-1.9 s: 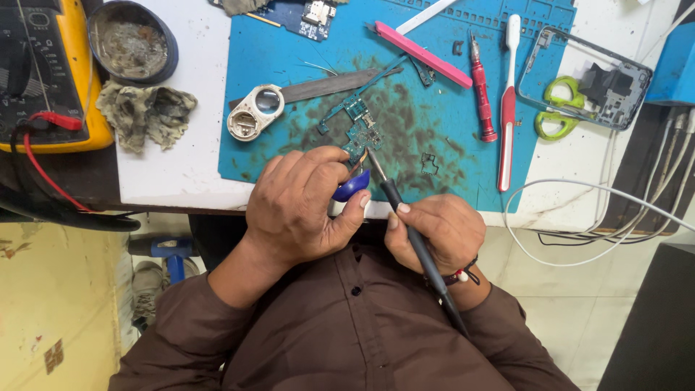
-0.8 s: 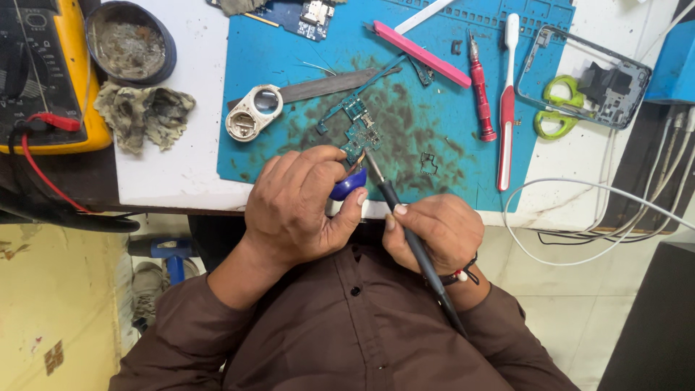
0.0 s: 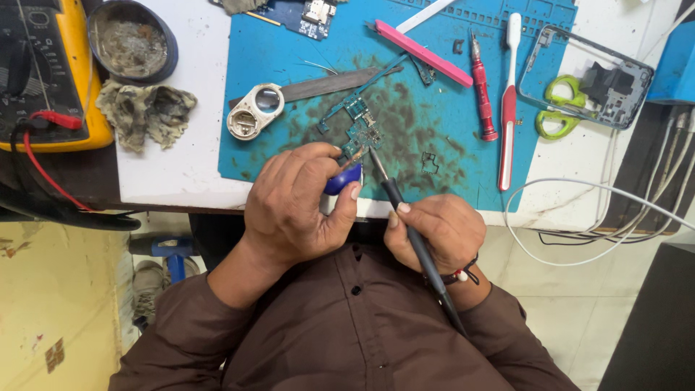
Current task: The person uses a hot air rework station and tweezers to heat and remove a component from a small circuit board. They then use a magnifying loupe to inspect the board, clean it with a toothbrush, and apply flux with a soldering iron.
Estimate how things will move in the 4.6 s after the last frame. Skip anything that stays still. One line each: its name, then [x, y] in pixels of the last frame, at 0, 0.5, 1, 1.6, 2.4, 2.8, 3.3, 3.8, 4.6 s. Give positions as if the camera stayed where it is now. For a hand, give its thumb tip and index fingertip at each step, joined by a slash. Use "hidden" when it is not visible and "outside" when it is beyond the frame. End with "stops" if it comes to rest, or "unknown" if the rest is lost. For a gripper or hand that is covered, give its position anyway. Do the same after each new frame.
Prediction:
purple desoldering wick spool: [342, 179] [341, 174] [336, 172] [338, 173] [333, 166] [332, 168] [334, 177] [337, 179] [296, 96]
left hand: [355, 182]/[335, 171] [351, 179]/[334, 164] [345, 178]/[328, 163] [347, 180]/[329, 164] [343, 172]/[325, 162] [345, 176]/[325, 165] [345, 185]/[326, 171] [351, 188]/[332, 173] [314, 105]/[293, 90]

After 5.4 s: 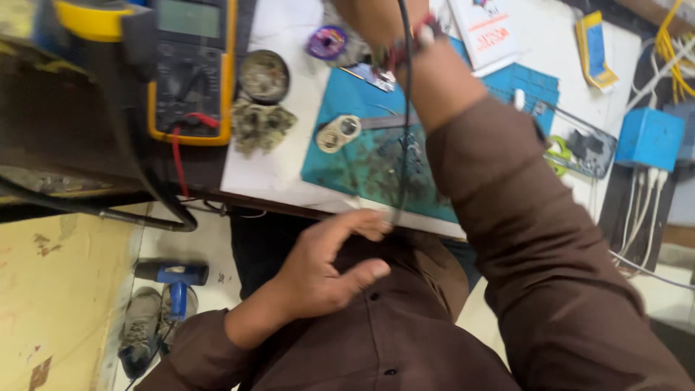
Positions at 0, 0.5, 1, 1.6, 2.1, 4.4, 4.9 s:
left hand: [381, 269]/[377, 216] [295, 247]/[289, 231] [335, 257]/[332, 239] [466, 289]/[472, 273] [415, 174]/[401, 136] [405, 179]/[405, 127] [408, 184]/[407, 131]

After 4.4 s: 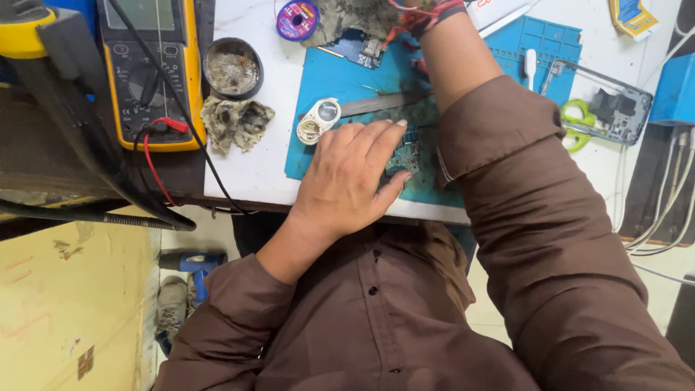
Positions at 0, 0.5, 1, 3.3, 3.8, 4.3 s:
small green circuit board: [405, 150] [409, 153] [416, 156] [427, 147] stops

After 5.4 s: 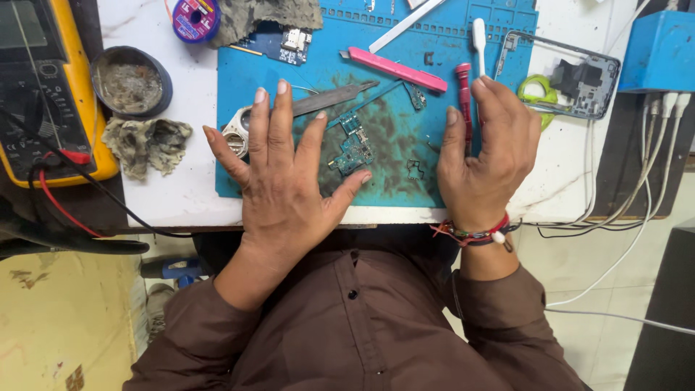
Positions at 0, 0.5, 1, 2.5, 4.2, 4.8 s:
metal tweezers: [412, 21] [418, 26] hidden [414, 204] [416, 205] [412, 211]
left hand: [367, 177]/[320, 123] [353, 179]/[314, 124] [348, 178]/[317, 127] [356, 198]/[347, 183] stops
right hand: [457, 109]/[476, 85] [456, 29]/[454, 12] outside/[538, 10] [391, 182]/[397, 175] [391, 184]/[398, 178] [386, 187]/[392, 179]

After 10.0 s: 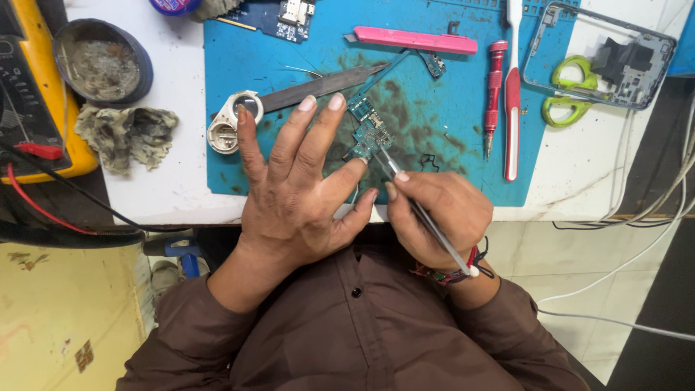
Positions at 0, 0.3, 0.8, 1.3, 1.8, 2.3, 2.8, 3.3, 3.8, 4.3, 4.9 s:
left hand: [370, 191]/[354, 172] [371, 190]/[354, 173] [370, 189]/[353, 172] [370, 189]/[353, 171] [370, 189]/[353, 172] [369, 190]/[355, 169] [372, 190]/[356, 170] [370, 189]/[356, 167] [370, 189]/[358, 168] [368, 188]/[356, 167] [358, 177]/[338, 154]
right hand: [394, 181]/[406, 173] [395, 183]/[406, 175] [396, 184]/[406, 177] [396, 186]/[408, 179] [391, 187]/[403, 180] [392, 186]/[403, 179] [391, 188]/[403, 180] [392, 186]/[403, 178] [394, 184]/[403, 174] [395, 181]/[404, 174] [408, 182]/[420, 173]

